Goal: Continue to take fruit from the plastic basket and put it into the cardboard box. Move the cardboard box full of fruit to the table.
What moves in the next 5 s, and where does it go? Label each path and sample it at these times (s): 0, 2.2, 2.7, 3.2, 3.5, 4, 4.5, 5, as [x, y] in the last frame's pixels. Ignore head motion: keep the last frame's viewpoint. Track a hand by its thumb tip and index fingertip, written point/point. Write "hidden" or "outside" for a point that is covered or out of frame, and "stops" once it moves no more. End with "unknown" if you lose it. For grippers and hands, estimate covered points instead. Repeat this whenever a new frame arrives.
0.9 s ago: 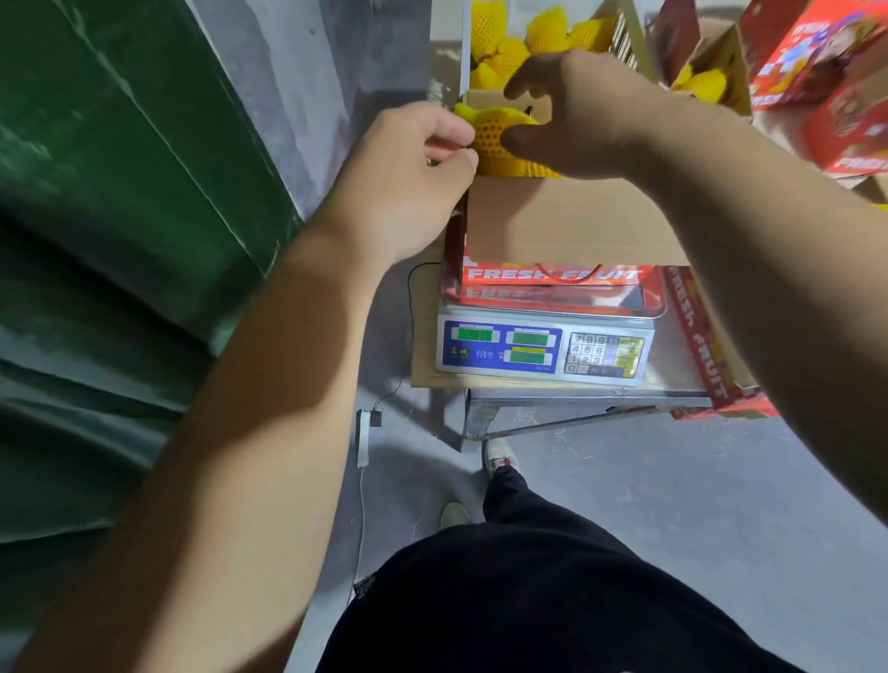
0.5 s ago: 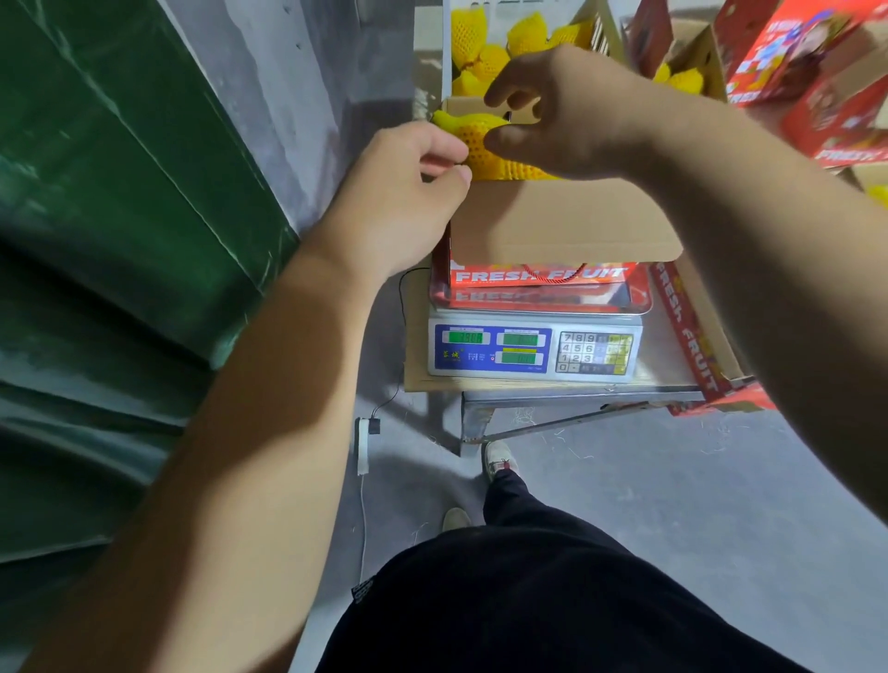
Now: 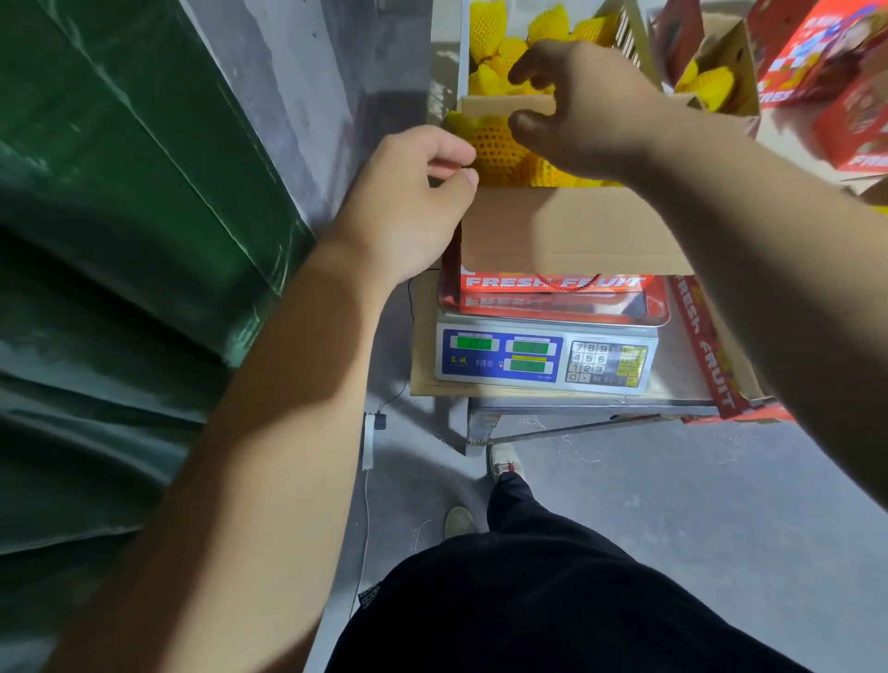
red cardboard fruit box: [569, 215] hidden outside outside outside [830, 132] [884, 128] [874, 127]

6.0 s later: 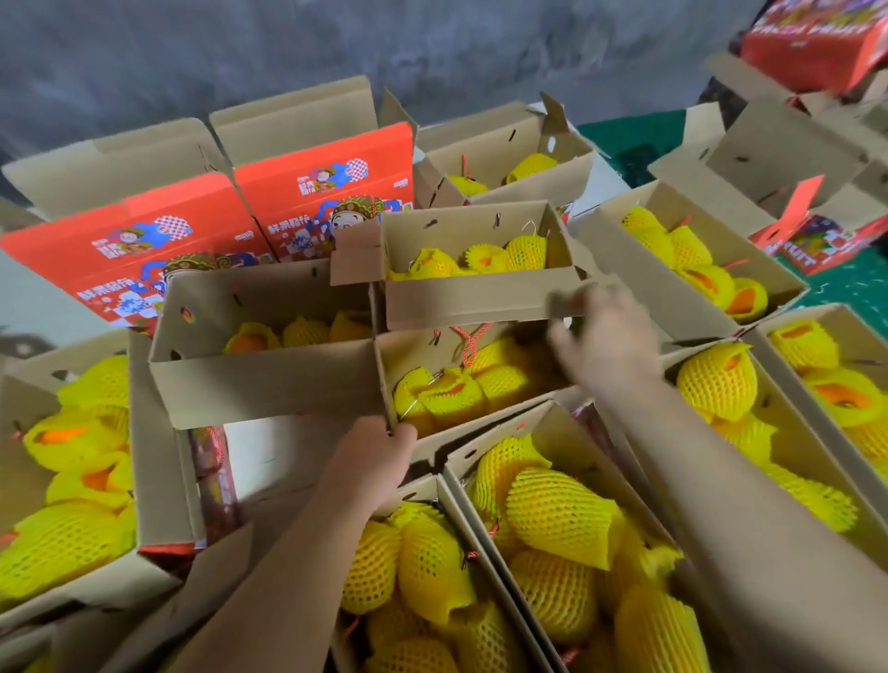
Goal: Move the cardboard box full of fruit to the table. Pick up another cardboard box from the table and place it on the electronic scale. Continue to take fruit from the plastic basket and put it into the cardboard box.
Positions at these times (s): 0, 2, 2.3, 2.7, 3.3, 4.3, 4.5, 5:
red cardboard fruit box: [479, 382] hidden outside outside outside outside stops

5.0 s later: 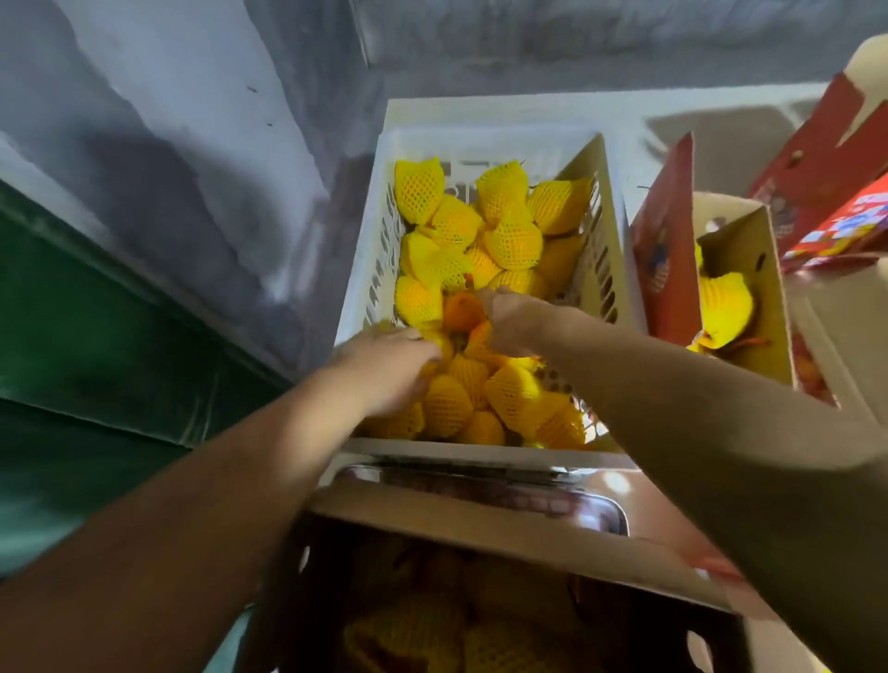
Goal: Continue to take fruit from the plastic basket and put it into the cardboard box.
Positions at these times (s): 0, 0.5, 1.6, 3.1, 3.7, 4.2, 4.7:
orange fruit in yellow foam net: [463, 312] [460, 312] [479, 300] [388, 513] [455, 521] [496, 538] [457, 581]
left hand: [429, 375]/[442, 358] [438, 366]/[450, 338] [446, 307]/[455, 285] [230, 656]/outside outside/[278, 672] outside outside
right hand: [497, 343]/[483, 304] [459, 337]/[468, 296] [458, 254]/[460, 273] outside/[361, 493] outside/[451, 558] outside/[497, 538] outside

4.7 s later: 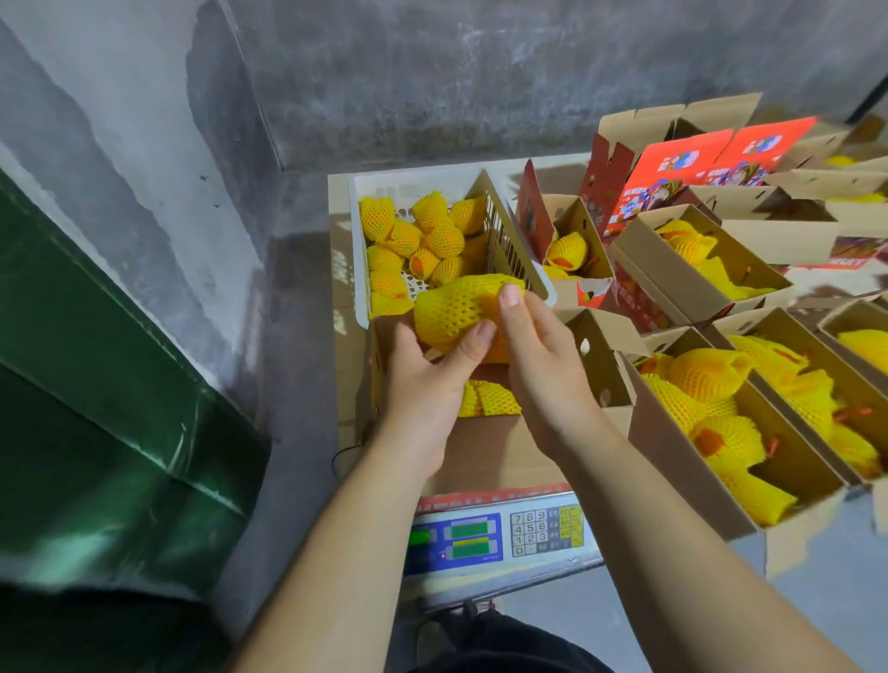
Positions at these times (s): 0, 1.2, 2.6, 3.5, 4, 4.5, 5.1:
orange fruit in yellow foam net: [472, 315] [558, 368] stops
orange fruit in yellow foam net: hidden hidden [391, 331] [412, 318] [430, 265] [504, 300] hidden
orange fruit in yellow foam net: [470, 318] [470, 318] [470, 318] [464, 323] [465, 334] [457, 239] [429, 307]
orange fruit in yellow foam net: [500, 292] [500, 292] [500, 292] [500, 292] [496, 282] [492, 272] [492, 360]
left hand: [495, 326]/[452, 296] [416, 559]/[434, 518] [422, 305]/[414, 290] [430, 317]/[412, 306] [434, 249]/[427, 258] [510, 343]/[504, 300] [448, 290]/[404, 284]
right hand: [506, 292]/[476, 307] [531, 540]/[501, 499] [477, 305]/[459, 297] [464, 338]/[449, 315] [478, 345]/[469, 339] [465, 281]/[444, 225] [489, 378]/[438, 254]

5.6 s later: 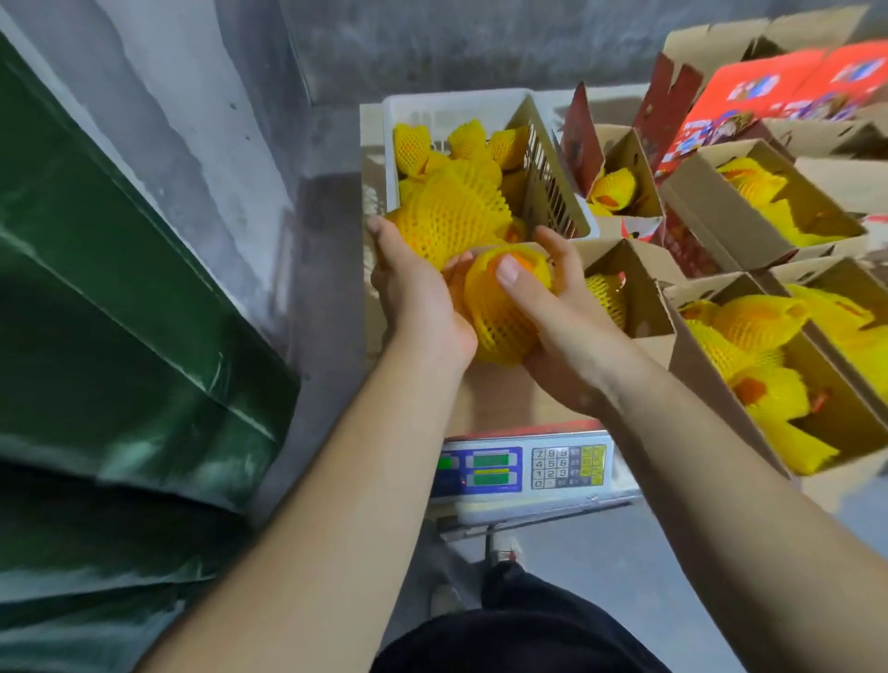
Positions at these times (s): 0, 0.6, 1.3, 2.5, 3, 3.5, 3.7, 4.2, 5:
orange fruit in yellow foam net: [441, 225] [451, 240] [460, 257] hidden hidden hidden hidden [503, 303] [503, 303]
orange fruit in yellow foam net: [505, 298] [496, 286] [501, 314] [479, 336] [502, 414] [529, 411] [513, 335] [544, 323] hidden
left hand: [374, 211]/[414, 234] [395, 251]/[430, 261] [466, 247]/[474, 238] [487, 372]/[444, 296] [527, 474]/[492, 413] [551, 458]/[503, 372] [527, 374]/[495, 319] [473, 245]/[481, 234] [462, 251]/[451, 231]
right hand: [494, 269]/[518, 234] [505, 237]/[488, 241] [484, 332]/[455, 248] [466, 304]/[454, 300] [519, 367]/[481, 362] [527, 404]/[505, 365] [511, 305]/[507, 289] [513, 306]/[538, 298] [501, 255]/[485, 211]

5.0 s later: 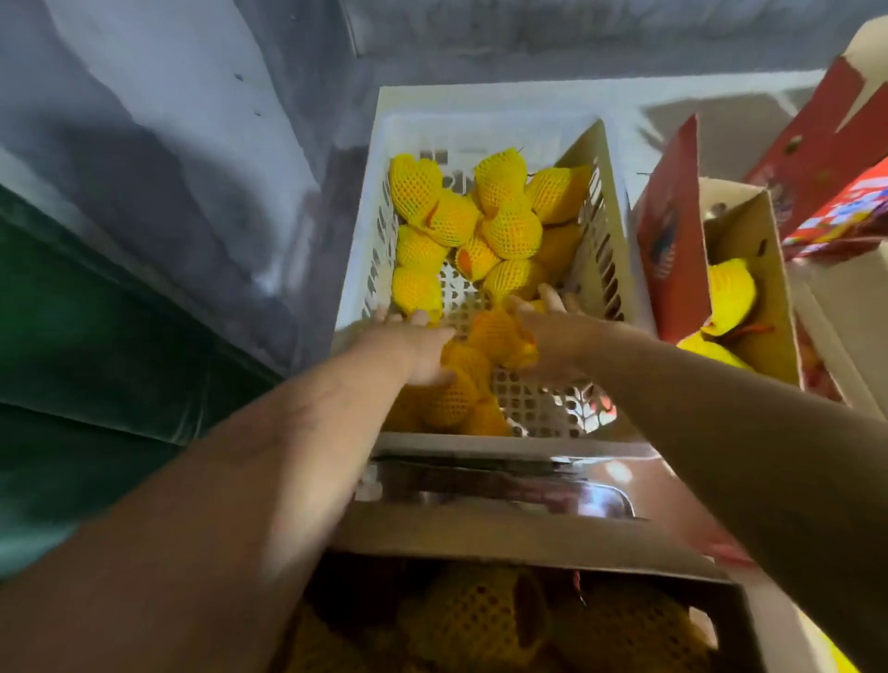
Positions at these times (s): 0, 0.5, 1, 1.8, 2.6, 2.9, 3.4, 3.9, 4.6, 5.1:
orange fruit in yellow foam net: [405, 402] [405, 402] [413, 401] [437, 306] [339, 489] [303, 620] [372, 570] stops
orange fruit in yellow foam net: [499, 336] [490, 332] [487, 329] [500, 279] outside hidden hidden hidden hidden hidden
orange fruit in yellow foam net: hidden hidden hidden [545, 326] hidden hidden hidden hidden outside hidden
left hand: [461, 374]/[454, 326] [463, 433]/[447, 353] [463, 429]/[444, 379] [478, 324]/[448, 285] outside/[383, 556] outside outside outside outside outside
right hand: [521, 373]/[509, 298] [498, 362]/[497, 314] [485, 361]/[497, 311] [480, 297]/[493, 270] outside/[438, 649] unknown

